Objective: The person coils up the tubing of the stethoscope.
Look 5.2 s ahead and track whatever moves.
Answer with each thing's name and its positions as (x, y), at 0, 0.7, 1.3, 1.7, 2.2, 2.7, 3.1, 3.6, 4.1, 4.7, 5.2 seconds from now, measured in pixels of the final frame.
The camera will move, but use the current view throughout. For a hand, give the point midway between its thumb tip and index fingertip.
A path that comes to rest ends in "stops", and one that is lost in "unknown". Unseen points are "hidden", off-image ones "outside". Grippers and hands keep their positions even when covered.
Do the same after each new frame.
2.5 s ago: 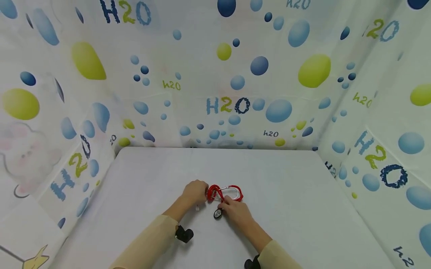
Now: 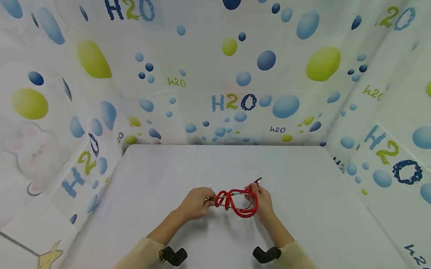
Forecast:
red stethoscope: (231, 201) (219, 192) (215, 197) (217, 197) (218, 197) (217, 198) stops
left hand: (209, 202) (199, 198) (194, 202) (195, 200) (196, 200) (196, 200) (196, 201) (195, 203) stops
right hand: (245, 184) (216, 205) (216, 199) (219, 196) (225, 198) (222, 203) stops

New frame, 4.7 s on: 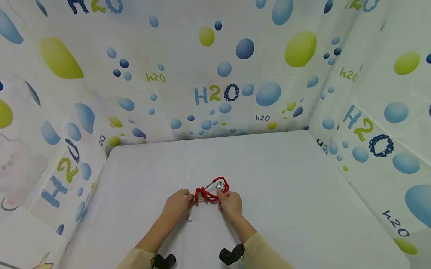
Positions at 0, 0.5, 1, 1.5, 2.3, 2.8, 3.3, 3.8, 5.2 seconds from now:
red stethoscope: (207, 194) (207, 193) (206, 193) (205, 192) (207, 196) (205, 195) (204, 190) (205, 188) (202, 181)
right hand: (213, 195) (213, 195) (215, 195) (229, 198) (224, 202) (215, 205) (207, 202) (205, 196) (206, 196)

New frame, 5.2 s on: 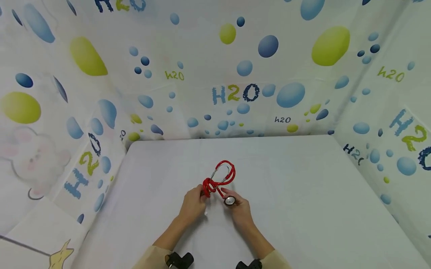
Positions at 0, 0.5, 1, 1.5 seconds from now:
red stethoscope: (216, 183) (218, 187) (218, 191) (219, 191)
right hand: (219, 199) (223, 196) (220, 192) (224, 191)

